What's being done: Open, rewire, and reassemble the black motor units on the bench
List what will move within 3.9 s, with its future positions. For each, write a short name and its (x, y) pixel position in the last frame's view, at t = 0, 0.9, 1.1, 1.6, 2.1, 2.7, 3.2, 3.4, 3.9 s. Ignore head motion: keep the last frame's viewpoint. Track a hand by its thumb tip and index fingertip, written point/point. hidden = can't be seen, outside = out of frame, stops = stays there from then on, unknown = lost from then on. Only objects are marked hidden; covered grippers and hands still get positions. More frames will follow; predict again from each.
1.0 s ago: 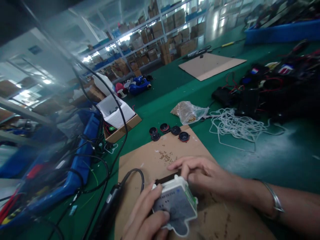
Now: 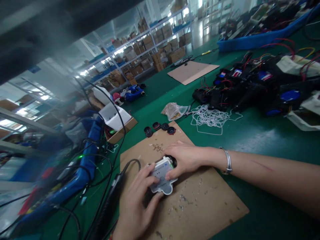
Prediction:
black motor unit: (167, 165) (174, 180) (169, 186) (172, 185) (171, 183) (169, 184) (168, 188) stops
black electric screwdriver: (110, 203) (110, 203) (110, 203) (107, 199) (109, 146) (101, 148) outside outside outside
left hand: (154, 190)/(154, 177) (162, 205)/(170, 188) outside/(143, 225) (104, 219)/(105, 198) (100, 135)/(98, 131) (98, 137)/(91, 137) unknown
right hand: (165, 181)/(163, 163) (178, 184)/(173, 185) (177, 182)/(175, 187) (176, 177)/(172, 186) (176, 186)/(168, 188) (180, 188)/(173, 193) (172, 191)/(171, 181) (172, 187)/(174, 186) (173, 183)/(175, 185)

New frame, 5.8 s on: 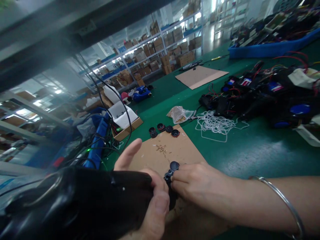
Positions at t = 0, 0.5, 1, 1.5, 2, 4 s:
black electric screwdriver: (95, 203) (67, 216) hidden hidden hidden hidden
right hand: (177, 187)/(175, 194) (167, 185)/(161, 171) (170, 152)/(170, 154) (177, 166)/(180, 169) (179, 168)/(182, 177) (170, 152)/(168, 150)

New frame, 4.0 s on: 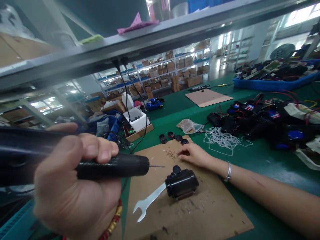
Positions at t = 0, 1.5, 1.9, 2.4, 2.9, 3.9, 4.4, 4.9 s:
black electric screwdriver: hidden (79, 151) (85, 150) (85, 147) (109, 143) (148, 133) (108, 133) (168, 132)
small brass screw: hidden (172, 159) (172, 159) (172, 162) (136, 188) hidden hidden hidden
right hand: (180, 157)/(178, 156) (175, 156)/(175, 155) (171, 157)/(175, 164) (171, 154)/(168, 164) (181, 194)/(172, 172) (179, 193)/(178, 182) (181, 149)/(181, 155) (203, 143)/(191, 147)

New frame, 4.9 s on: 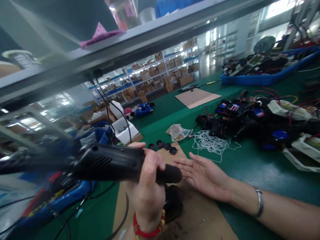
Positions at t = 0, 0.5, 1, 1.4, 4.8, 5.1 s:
black motor unit: (171, 203) (171, 203) (171, 203) (162, 201) hidden hidden
black electric screwdriver: (127, 165) (90, 175) (93, 173) (116, 158) hidden hidden
left hand: (151, 151)/(143, 145) (125, 154)/(119, 149) (128, 156)/(123, 148) (156, 151)/(148, 144) unknown
right hand: (187, 154)/(175, 161) (182, 176)/(180, 175) (180, 180)/(176, 177) outside/(165, 227) unknown

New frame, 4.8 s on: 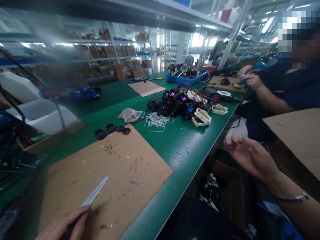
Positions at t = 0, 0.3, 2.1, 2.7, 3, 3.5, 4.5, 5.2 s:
black motor unit with red wires: hidden hidden (132, 124) (116, 184) (125, 171) (131, 171) (126, 168) (129, 168)
white cover with circuit board: hidden hidden (155, 118) (157, 160) (161, 159) stops
round black cap: (102, 136) (102, 136) (102, 136) (102, 136) (102, 136) (98, 133) (117, 173) (117, 173)

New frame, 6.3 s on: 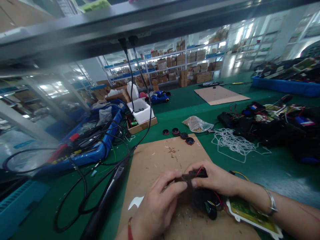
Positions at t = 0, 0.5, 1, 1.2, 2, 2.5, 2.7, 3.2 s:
black motor unit with red wires: (200, 191) (199, 191) (198, 190) (199, 191) (196, 185) (197, 191) stops
left hand: (174, 193)/(187, 185) (179, 193)/(183, 181) (179, 194)/(180, 176) (178, 194)/(184, 185) (179, 196)/(180, 174) (178, 193)/(184, 181) (177, 194)/(181, 175) (177, 194)/(184, 177)
right hand: (190, 186)/(186, 183) (190, 187)/(186, 183) (190, 186)/(185, 182) (190, 188)/(186, 184) (189, 183)/(185, 176) (190, 188)/(183, 180) stops

